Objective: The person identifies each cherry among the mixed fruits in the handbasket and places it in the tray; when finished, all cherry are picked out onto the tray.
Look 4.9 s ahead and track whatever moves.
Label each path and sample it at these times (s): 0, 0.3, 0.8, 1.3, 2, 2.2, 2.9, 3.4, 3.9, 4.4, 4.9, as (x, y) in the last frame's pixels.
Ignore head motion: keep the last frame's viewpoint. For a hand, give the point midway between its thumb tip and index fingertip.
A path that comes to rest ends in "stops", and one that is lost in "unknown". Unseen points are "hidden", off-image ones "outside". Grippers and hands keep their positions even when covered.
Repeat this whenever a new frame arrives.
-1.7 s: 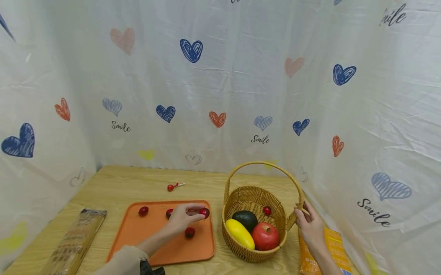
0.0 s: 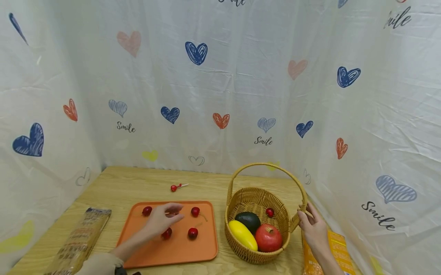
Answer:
dark red cherry: (270, 212) (270, 212) (270, 212) (270, 212) (270, 212) (270, 212) (270, 212) (270, 211) (271, 210) (271, 204) (270, 209)
left hand: (181, 214) (207, 211) (240, 214) (264, 213) (274, 207) (274, 207) (275, 207) (274, 214) (272, 213) (274, 206) (273, 214)

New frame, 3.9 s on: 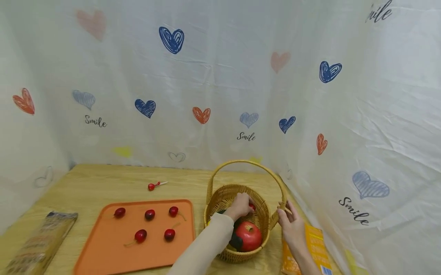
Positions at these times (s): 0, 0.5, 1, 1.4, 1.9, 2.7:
dark red cherry: (252, 208) (252, 202) (250, 208) (227, 213) (170, 212) (110, 229)
left hand: (253, 210) (255, 204) (252, 212) (229, 215) (169, 213) (108, 232)

